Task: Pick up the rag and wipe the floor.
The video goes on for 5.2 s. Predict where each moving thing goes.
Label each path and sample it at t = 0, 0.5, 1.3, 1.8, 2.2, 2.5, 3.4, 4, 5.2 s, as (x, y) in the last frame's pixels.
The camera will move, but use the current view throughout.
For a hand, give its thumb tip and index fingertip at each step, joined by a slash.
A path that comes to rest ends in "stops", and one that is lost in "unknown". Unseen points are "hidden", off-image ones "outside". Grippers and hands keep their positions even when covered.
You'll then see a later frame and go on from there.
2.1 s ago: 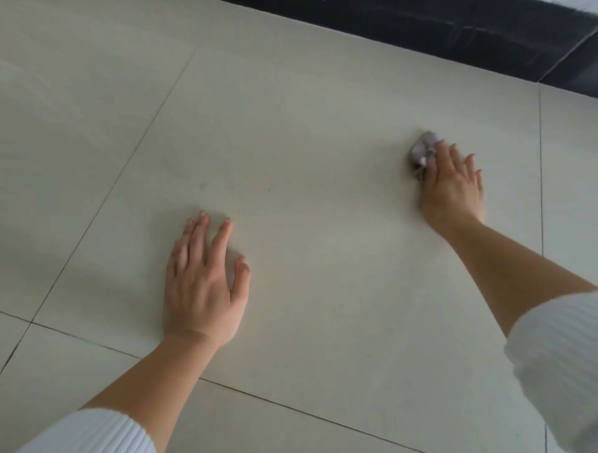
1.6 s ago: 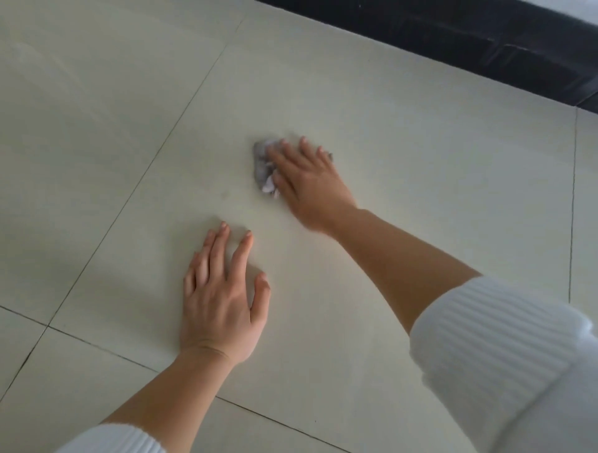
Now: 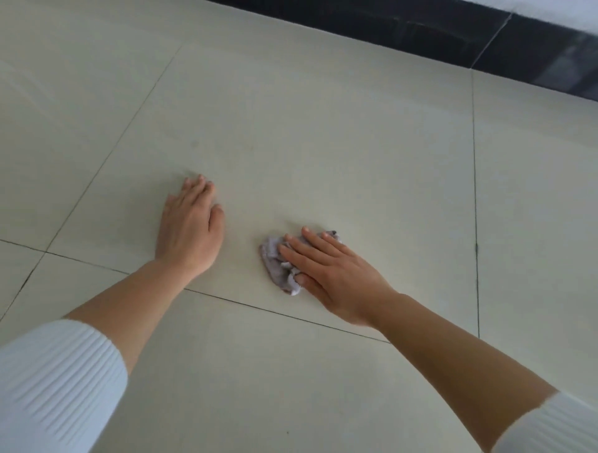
gray cloth rag: (285, 262) (239, 337) (283, 450) (503, 343) (184, 432) (266, 331) (251, 237) (90, 324) (175, 211)
left hand: (211, 204)/(208, 187) (187, 336)/(172, 288) (203, 402)/(170, 351) (151, 399)/(129, 343) (118, 408)/(108, 341) (66, 382)/(31, 339) outside (0, 290)/outside (35, 201)/(5, 169)
right hand: (299, 275)/(285, 246) (247, 362)/(240, 324) outside/(290, 437) (499, 365)/(518, 333) outside/(191, 414) (277, 356)/(280, 314) (262, 253)/(261, 217) (111, 353)/(89, 313) (206, 236)/(175, 195)

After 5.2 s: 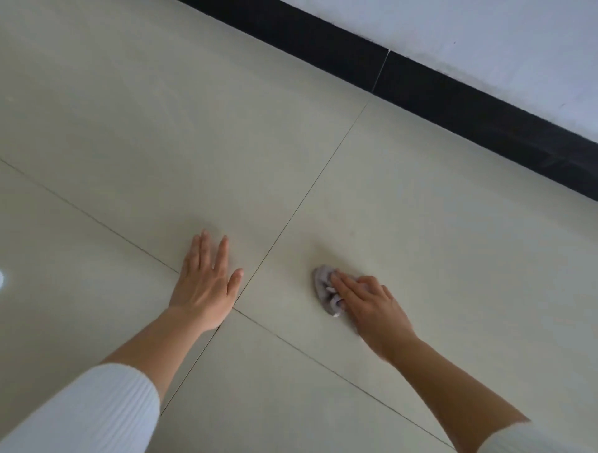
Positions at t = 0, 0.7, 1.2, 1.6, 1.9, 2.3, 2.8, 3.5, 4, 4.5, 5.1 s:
gray cloth rag: (330, 290) (301, 246) (458, 204) (369, 149) (331, 176) (343, 141) (382, 187) (275, 245) (271, 266) (256, 295) (215, 302)
left hand: (238, 263)/(219, 230) (279, 246)/(248, 214) (302, 215)/(259, 186) (312, 221)/(259, 184) (314, 220)/(261, 182) (311, 221)/(257, 181) (310, 226)/(258, 184) (245, 236)/(256, 202) (209, 230)/(229, 218) (208, 229)/(230, 216) (171, 270)/(183, 236)
right hand: (350, 318)/(336, 278) (312, 271)/(307, 242) (466, 212)/(464, 197) (381, 166)/(376, 148) (346, 188)/(333, 167) (352, 156)/(349, 137) (394, 203)/(393, 179) (280, 257)/(278, 236) (272, 291)/(283, 253) (267, 313)/(261, 277) (210, 329)/(219, 292)

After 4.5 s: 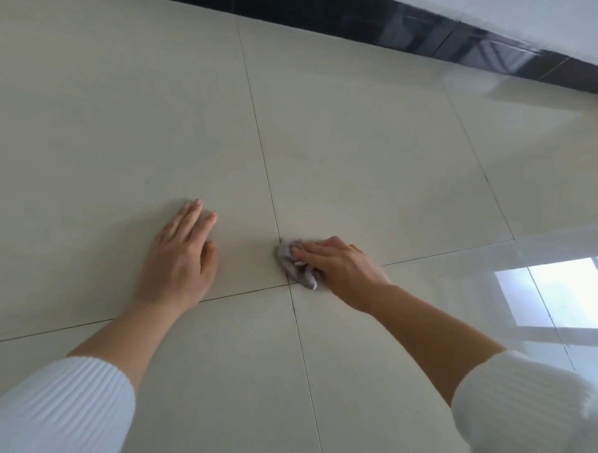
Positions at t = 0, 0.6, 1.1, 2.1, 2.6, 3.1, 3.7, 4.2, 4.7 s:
gray cloth rag: (298, 262) (273, 296) (382, 292) (348, 276) outside (255, 241) (135, 358) (80, 296) (161, 255)
left hand: (210, 240)/(211, 216) (203, 307)/(185, 268) (188, 391)/(158, 345) outside/(85, 399) (94, 451)/(66, 409) outside (29, 452)/outside outside (13, 356)/outside
right hand: (318, 268)/(292, 245) (289, 318)/(269, 285) (395, 311)/(386, 276) (367, 294)/(358, 258) outside/(149, 438) (274, 254)/(263, 218) (174, 351)/(132, 342) (100, 310)/(79, 277) (177, 268)/(163, 244)

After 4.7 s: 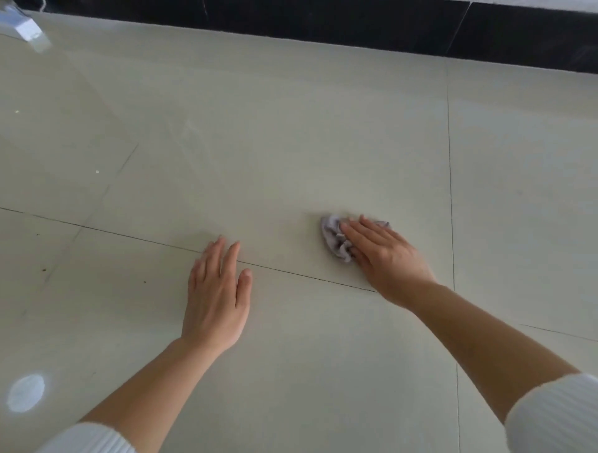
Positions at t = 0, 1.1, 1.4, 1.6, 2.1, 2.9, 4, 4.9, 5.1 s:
gray cloth rag: (341, 236) (342, 177) (408, 138) (395, 107) (377, 122) (206, 251) (147, 442) outside (289, 407)
left hand: (244, 267)/(234, 241) (306, 198)/(293, 181) (305, 198)/(292, 181) (305, 198)/(293, 181) (305, 200)/(293, 183) (149, 270)/(149, 247) (116, 323)/(126, 284) (159, 376)/(153, 327) (177, 378)/(171, 328)
right hand: (352, 250)/(344, 229) (349, 185)/(343, 169) (416, 146)/(416, 129) (398, 113)/(404, 97) (385, 129)/(381, 110) (226, 262)/(202, 230) outside/(148, 433) outside (316, 420)/(282, 383)

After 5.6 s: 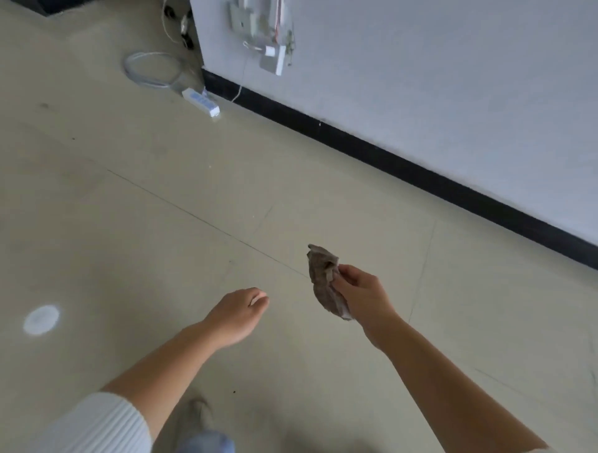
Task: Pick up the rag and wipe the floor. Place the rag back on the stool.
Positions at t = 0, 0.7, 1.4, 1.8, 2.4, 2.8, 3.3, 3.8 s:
gray cloth rag: (326, 281) hidden hidden hidden hidden outside outside outside

